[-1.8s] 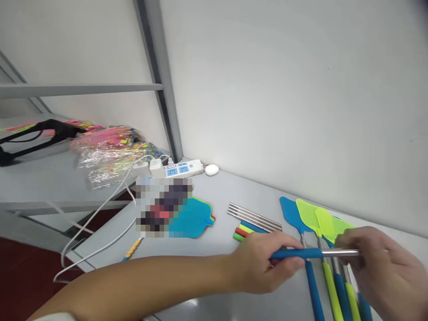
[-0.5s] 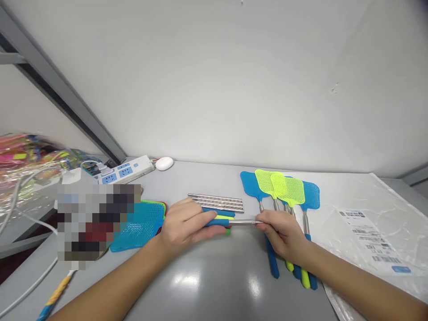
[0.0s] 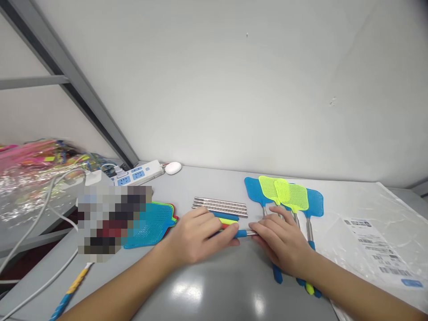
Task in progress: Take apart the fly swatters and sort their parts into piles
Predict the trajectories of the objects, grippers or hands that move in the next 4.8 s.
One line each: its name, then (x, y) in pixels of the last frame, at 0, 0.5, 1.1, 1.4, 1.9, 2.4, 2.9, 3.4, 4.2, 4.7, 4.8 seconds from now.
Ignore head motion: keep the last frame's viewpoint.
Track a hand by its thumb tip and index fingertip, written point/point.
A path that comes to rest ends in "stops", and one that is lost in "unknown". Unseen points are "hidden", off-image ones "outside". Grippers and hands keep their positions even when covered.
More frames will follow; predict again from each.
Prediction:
blue handle grip: (231, 234) (239, 228) (242, 225) (243, 220) (248, 241) (237, 250) (187, 269) (241, 269) (219, 238) stops
metal telescopic rod: (254, 233) hidden hidden hidden hidden hidden (301, 178) (278, 207) (283, 210) (285, 213) (287, 214)
left hand: (231, 240)/(238, 228) (228, 232)/(233, 226) (231, 230)/(225, 229) (233, 223)/(228, 222) (242, 233)/(245, 228) (239, 251)/(220, 274) (203, 248)/(197, 280) (231, 270)/(234, 266) (215, 236)/(218, 238) (216, 238)/(224, 231) (217, 239)/(224, 231)
right hand: (258, 235)/(248, 230) (260, 229)/(253, 233) (261, 225)/(260, 229) (261, 223)/(262, 229) (262, 247)/(285, 272) (261, 236)/(268, 246) (307, 183)/(311, 190) (280, 202)/(271, 195) (276, 200)/(269, 195) (274, 203)/(265, 198) (273, 202)/(265, 198)

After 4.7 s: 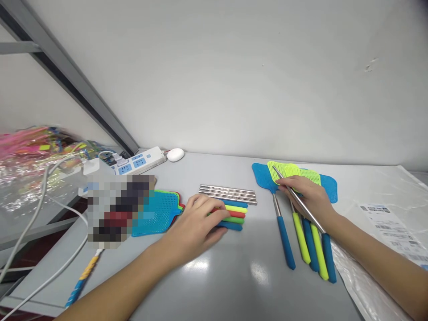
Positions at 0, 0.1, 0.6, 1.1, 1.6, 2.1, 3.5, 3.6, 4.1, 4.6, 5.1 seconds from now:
metal telescopic rod: (298, 200) (300, 201) (305, 200) (300, 202) (256, 227) (251, 213) (231, 222) (213, 219) (219, 181) (216, 189) (227, 183)
left hand: (224, 227)/(232, 219) (225, 228)/(233, 220) (227, 236)/(238, 219) (227, 242)/(239, 218) (234, 262)/(238, 225) (217, 219)/(219, 222) (244, 264)/(231, 256) (245, 265)/(230, 257) (235, 254)/(236, 227) (236, 238)/(235, 213) (235, 238)/(235, 204)
right hand: (285, 189)/(275, 184) (284, 189)/(276, 184) (291, 186)/(282, 181) (287, 189)/(281, 181) (289, 217)/(279, 214) (276, 215)/(277, 212) (233, 229)/(224, 226) (228, 215)/(222, 203) (225, 181)/(229, 179) (221, 183)/(224, 189) (256, 189)/(256, 191)

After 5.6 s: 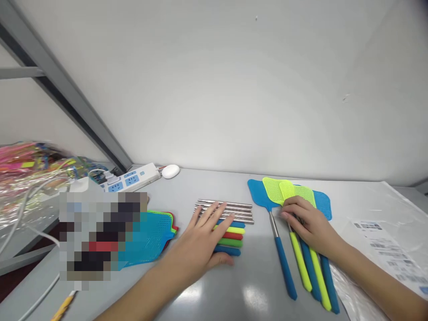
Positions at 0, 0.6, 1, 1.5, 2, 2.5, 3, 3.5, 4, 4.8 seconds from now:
blue mesh swatter head: (260, 193) (260, 193) (260, 193) (260, 193) (260, 193) (260, 193) (260, 193) (260, 193) (253, 195) (264, 182)
metal telescopic rod: (274, 225) (274, 225) (274, 225) (274, 225) (274, 225) (274, 225) (274, 225) (274, 225) (272, 223) (297, 248)
blue handle grip: (286, 267) (286, 267) (286, 267) (286, 267) (286, 267) (286, 267) (286, 267) (286, 267) (295, 273) (323, 308)
left hand: (235, 260)/(237, 216) (247, 232)/(245, 206) (260, 193)/(253, 197) (255, 272)/(253, 218) unknown
right hand: (286, 216)/(281, 215) (289, 213)/(285, 216) (293, 214)/(288, 219) (291, 213)/(287, 218) (288, 215)/(283, 216) (245, 228)/(248, 200) (235, 225)/(236, 197) (266, 217)/(272, 218) (270, 221)/(279, 228) (288, 222)/(277, 238)

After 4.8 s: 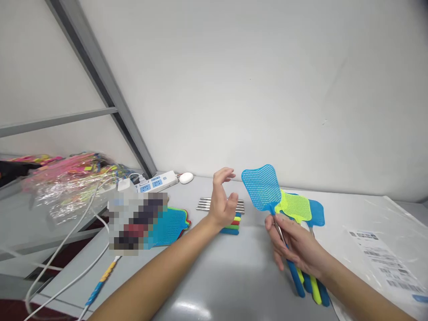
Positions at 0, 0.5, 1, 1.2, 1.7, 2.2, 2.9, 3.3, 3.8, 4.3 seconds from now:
blue mesh swatter head: (261, 187) (248, 213) (232, 226) (230, 228) (243, 218) (248, 215) (250, 212) (250, 210) (244, 212) (245, 210)
metal telescopic rod: (281, 235) (284, 259) (274, 258) (270, 253) hidden hidden hidden hidden hidden hidden
blue handle grip: (295, 275) (305, 292) (299, 282) (309, 289) hidden hidden hidden hidden hidden hidden
left hand: (237, 194)/(232, 173) (226, 226)/(224, 180) (222, 217)/(222, 201) (218, 220)/(215, 215) (230, 198)/(228, 186) (229, 208)/(230, 206) (233, 202)/(228, 207) (228, 210)/(234, 201) (229, 203)/(226, 192) (224, 205)/(235, 198)
right hand: (275, 215)/(266, 227) (272, 235)/(279, 261) (256, 243)/(265, 270) (253, 243)/(260, 265) (274, 218)/(261, 209) stops

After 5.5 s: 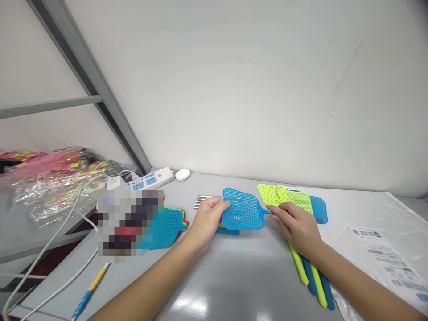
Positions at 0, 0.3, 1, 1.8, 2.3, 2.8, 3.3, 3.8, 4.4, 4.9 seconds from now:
blue mesh swatter head: (243, 210) (237, 207) (240, 230) (164, 229) (158, 230) (163, 226) stops
metal telescopic rod: hidden (276, 215) hidden hidden hidden hidden (267, 215) (266, 219) hidden hidden
blue handle grip: hidden hidden hidden hidden hidden (252, 217) (238, 213) (241, 216) (256, 225) (254, 228)
left hand: (231, 201)/(223, 215) (228, 198)/(221, 210) (213, 208)/(217, 217) (157, 264)/(168, 239) (161, 262)/(171, 246) (256, 231)/(250, 231) (240, 217)/(239, 215) (240, 220)/(235, 217) (250, 228)/(246, 224) (249, 231)/(244, 225)
right hand: (275, 215)/(267, 209) (276, 215)/(271, 214) (272, 238)/(252, 234) (180, 236)/(169, 227) (203, 231)/(185, 229) unknown

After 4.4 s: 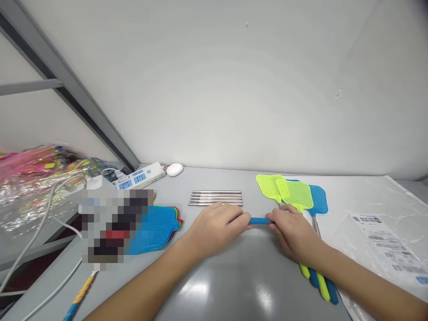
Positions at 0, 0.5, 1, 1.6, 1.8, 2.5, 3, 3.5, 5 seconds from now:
blue handle grip: (254, 221) (253, 224) (255, 222) (259, 221) (258, 222) (260, 222) (264, 227) (268, 232) (233, 247)
left hand: (248, 226)/(244, 221) (247, 229)/(242, 222) (251, 223)/(245, 227) (258, 229)/(255, 219) (257, 231)/(247, 224) (257, 227)/(244, 237) (287, 212)/(274, 208) (257, 237)/(252, 231) (229, 251)/(232, 249)
right hand: (273, 222)/(267, 224) (270, 226)/(271, 232) (273, 220)/(272, 225) (275, 221)/(272, 223) (273, 223)/(273, 227) (274, 221)/(278, 224) (289, 217)/(305, 234) (277, 242)/(294, 253) (301, 194)/(292, 190)

